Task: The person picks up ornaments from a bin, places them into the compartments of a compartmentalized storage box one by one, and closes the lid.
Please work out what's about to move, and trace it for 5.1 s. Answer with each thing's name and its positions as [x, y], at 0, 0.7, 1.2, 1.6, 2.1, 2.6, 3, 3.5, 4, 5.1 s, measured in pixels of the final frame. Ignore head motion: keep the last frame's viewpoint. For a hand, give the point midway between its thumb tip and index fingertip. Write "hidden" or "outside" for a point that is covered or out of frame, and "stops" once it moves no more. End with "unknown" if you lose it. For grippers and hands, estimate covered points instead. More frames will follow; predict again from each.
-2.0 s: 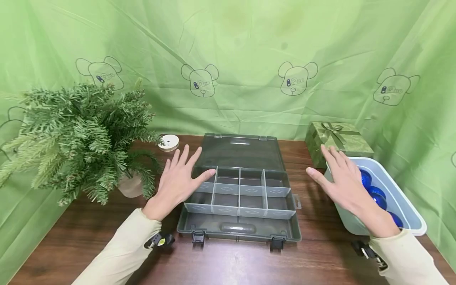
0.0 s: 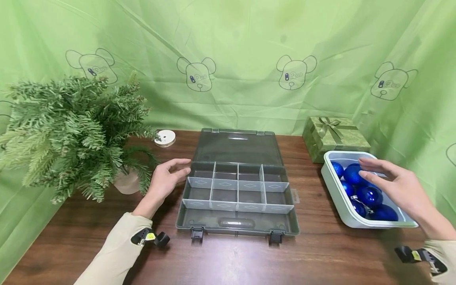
glittery blue ball ornament: [354, 174] [354, 174] [354, 174] [354, 174] [357, 163] [324, 155] [293, 153] [263, 154] [231, 156] [206, 164]
right hand: [363, 168] [366, 175] [361, 173] [362, 172] [366, 163] [334, 155] [300, 152] [268, 152] [235, 153] [205, 162]

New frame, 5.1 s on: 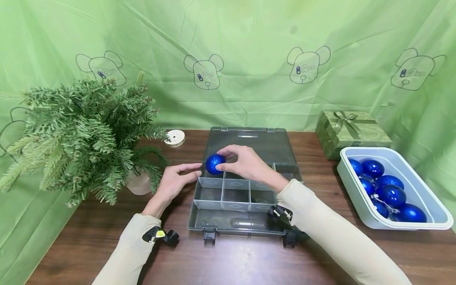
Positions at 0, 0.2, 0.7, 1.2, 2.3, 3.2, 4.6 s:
right hand: [215, 162] [214, 163] [212, 167] [221, 157] [332, 147] [382, 167] [395, 192]

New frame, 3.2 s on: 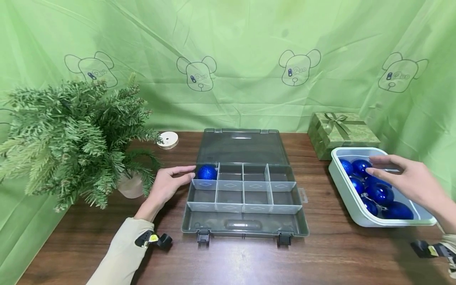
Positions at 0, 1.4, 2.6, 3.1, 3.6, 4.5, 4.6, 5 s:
shiny blue ball ornament: [380, 194] [379, 193] [370, 183] [371, 177] [345, 159] [265, 153] [260, 154] [243, 158]
right hand: [371, 166] [384, 190] [376, 181] [376, 175] [351, 156] [266, 149] [260, 150] [243, 155]

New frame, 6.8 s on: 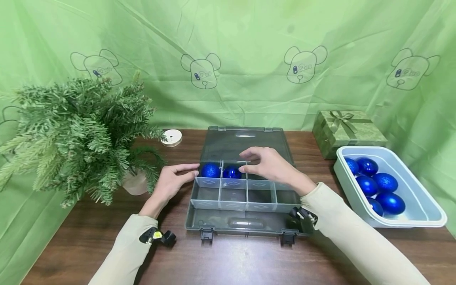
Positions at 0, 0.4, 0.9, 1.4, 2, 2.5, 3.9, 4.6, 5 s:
matte blue ball ornament: [366, 186] [366, 186] [366, 186] [366, 186] [366, 186] [366, 186] [364, 185] [374, 169] [369, 161]
right hand: [239, 163] [260, 151] [292, 144] [331, 149] [360, 161] [369, 173] [364, 184] [380, 166] [377, 159]

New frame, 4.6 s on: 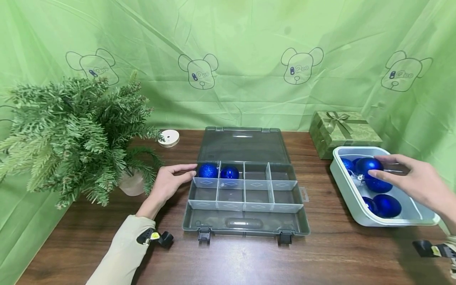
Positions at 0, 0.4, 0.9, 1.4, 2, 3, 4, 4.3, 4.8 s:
matte blue ball ornament: [370, 169] [365, 161] [343, 156] [317, 155] [286, 157] [263, 164] [259, 167] [257, 168] [254, 174]
right hand: [375, 166] [373, 159] [349, 154] [323, 152] [290, 154] [265, 162] [260, 164] [259, 166] [264, 164]

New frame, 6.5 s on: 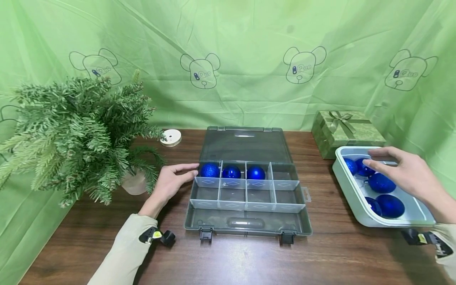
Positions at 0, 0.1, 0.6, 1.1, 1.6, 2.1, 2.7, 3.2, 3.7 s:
shiny blue ball ornament: [365, 167] [365, 167] [365, 167] [365, 167] [367, 171] [370, 165] [373, 157] [370, 163] [372, 164]
right hand: [369, 157] [371, 158] [372, 160] [368, 161] [369, 165] [376, 160] [381, 152] [379, 158] [378, 160]

